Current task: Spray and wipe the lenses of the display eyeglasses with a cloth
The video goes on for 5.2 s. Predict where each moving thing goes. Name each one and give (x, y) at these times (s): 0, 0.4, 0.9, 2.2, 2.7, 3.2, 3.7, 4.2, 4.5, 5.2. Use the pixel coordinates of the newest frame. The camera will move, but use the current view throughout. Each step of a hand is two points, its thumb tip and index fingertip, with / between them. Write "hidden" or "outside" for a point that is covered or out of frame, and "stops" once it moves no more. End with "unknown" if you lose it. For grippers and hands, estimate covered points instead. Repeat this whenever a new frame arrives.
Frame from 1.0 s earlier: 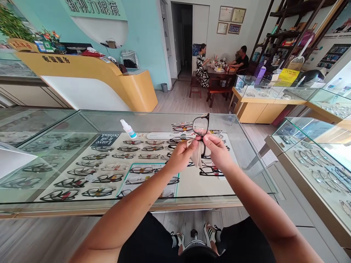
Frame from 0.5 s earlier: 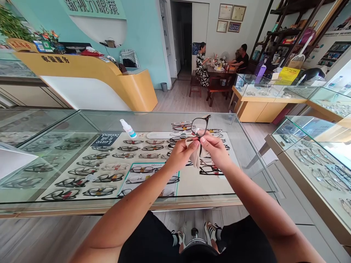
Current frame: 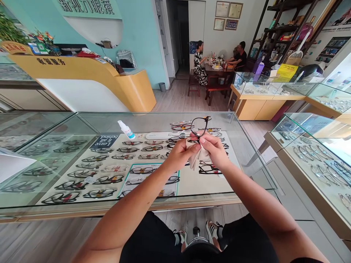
left hand: (202, 147)/(197, 150) (205, 151)/(199, 149) (206, 157)/(203, 146) (198, 144)/(199, 149) (204, 152)/(200, 149) (204, 149)/(199, 149) (199, 142)/(196, 146) (200, 150)/(203, 142) (196, 142)/(196, 140) (202, 152)/(202, 143)
right hand: (199, 139)/(193, 143) (201, 135)/(195, 140) (204, 133)/(196, 139) (202, 134)/(197, 138) (202, 134)/(197, 139) (201, 136)/(195, 140) (197, 140)/(194, 142) (201, 136)/(200, 141) (197, 141)/(194, 141) (201, 135)/(197, 139)

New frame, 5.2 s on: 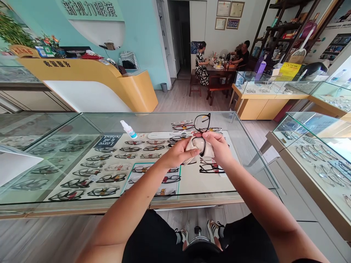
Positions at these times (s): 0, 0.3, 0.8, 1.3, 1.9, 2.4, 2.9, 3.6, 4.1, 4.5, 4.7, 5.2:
black round-rimmed eyeglasses with yellow tag: (201, 134) (199, 136) (203, 135) (204, 135) (201, 137) (201, 136) (198, 134) (209, 128) (207, 131) (226, 121) (221, 124) (215, 126)
beige cleaning cloth: (197, 148) (195, 150) (199, 151) (201, 150) (197, 153) (197, 149) (194, 152) (194, 147) (192, 143) (190, 138) (171, 131) (154, 145)
left hand: (203, 151)/(203, 142) (203, 146)/(197, 147) (199, 142)/(203, 146) (203, 148)/(203, 151) (199, 142)/(195, 153) (208, 157)/(202, 149) (198, 142)/(193, 150) (192, 136)/(195, 143) unknown
right hand: (202, 134)/(198, 138) (199, 137)/(196, 142) (203, 136)/(201, 140) (205, 134)/(200, 139) (199, 139)/(194, 143) (201, 135)/(196, 141) (200, 140)/(195, 139) (212, 127)/(207, 131) (204, 134)/(203, 136) (225, 121)/(223, 128) (222, 123)/(222, 130) (218, 127)/(217, 131)

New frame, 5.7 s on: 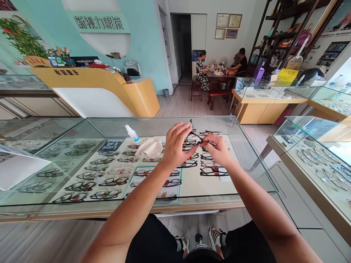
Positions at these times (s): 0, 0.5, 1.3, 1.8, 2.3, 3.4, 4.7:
black round-rimmed eyeglasses with yellow tag: (200, 140) (196, 139) (208, 86) (211, 86) (210, 87) (212, 84) (213, 84)
left hand: (200, 147)/(192, 128) (193, 141)/(182, 126) (203, 97)/(170, 72) (204, 102)/(177, 68) (205, 102)/(177, 69) (206, 101)/(181, 69) (207, 105)/(181, 68)
right hand: (202, 143)/(202, 148) (203, 143)/(203, 133) (218, 99)/(237, 66) (222, 101)/(238, 74) (220, 103)/(235, 73) (227, 101)/(238, 67) (222, 101)/(235, 70)

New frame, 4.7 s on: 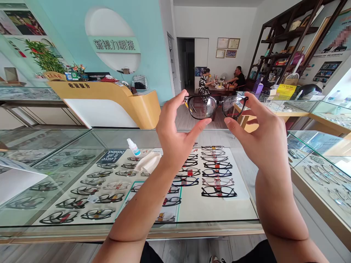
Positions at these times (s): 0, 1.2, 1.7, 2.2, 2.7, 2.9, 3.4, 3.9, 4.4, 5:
black round-rimmed eyeglasses with yellow tag: (218, 105) (215, 103) (211, 101) (211, 100) (213, 101) (213, 101) (214, 102) (214, 103) (216, 104) (222, 106)
left hand: (212, 125)/(188, 91) (206, 121)/(186, 90) (201, 121)/(178, 86) (200, 120)/(177, 84) (203, 122)/(180, 86) (203, 123)/(179, 85) (204, 123)/(180, 85) (203, 124)/(180, 85) (205, 126)/(181, 85) (212, 130)/(186, 88)
right hand: (227, 121)/(239, 92) (232, 120)/(243, 86) (266, 110)/(254, 103) unknown

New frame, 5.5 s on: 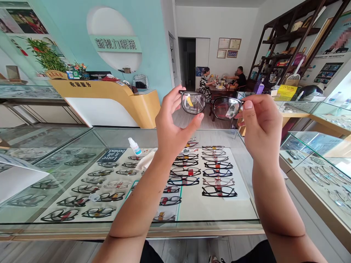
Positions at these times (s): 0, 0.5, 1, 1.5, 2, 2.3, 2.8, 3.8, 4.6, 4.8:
black round-rimmed eyeglasses with yellow tag: (210, 104) (215, 106) (217, 107) (210, 106) (208, 106) (208, 107) (209, 108) (212, 123) (212, 110) (207, 108)
left hand: (204, 121)/(183, 85) (208, 122)/(185, 90) (211, 124)/(188, 91) (205, 122)/(186, 88) (204, 125)/(182, 89) (204, 126)/(182, 90) (204, 124)/(185, 89) (215, 131)/(205, 97) (214, 121)/(214, 123) (212, 116)/(208, 119)
right hand: (245, 102)/(239, 106) (245, 103)/(238, 106) (246, 103)/(238, 104) (245, 103)/(240, 104) (245, 103)/(240, 105) (247, 103)/(237, 105) (245, 104)/(236, 106) (217, 125)/(215, 126) (215, 118)/(211, 119) (209, 123)/(204, 118)

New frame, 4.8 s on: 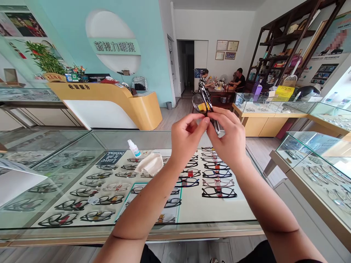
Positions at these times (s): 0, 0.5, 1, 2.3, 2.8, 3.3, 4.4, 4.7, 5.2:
black round-rimmed eyeglasses with yellow tag: (206, 110) (207, 119) (218, 134) (217, 144) (216, 147) (216, 147) hidden hidden hidden
dark blue eyeglasses with red tag: (185, 183) (185, 183) (185, 183) (185, 183) (186, 181) (193, 175) (207, 151) stops
left hand: (211, 117)/(207, 120) (202, 121)/(202, 123) (213, 134)/(212, 135) (208, 146)/(204, 146) (181, 180)/(181, 180) (195, 168)/(191, 167) (205, 153)/(202, 154) (207, 153)/(203, 153) (205, 150)/(201, 151)
right hand: (209, 124)/(203, 120) (237, 132)/(245, 138) (238, 141)/(242, 144) (235, 138)/(236, 138) unknown

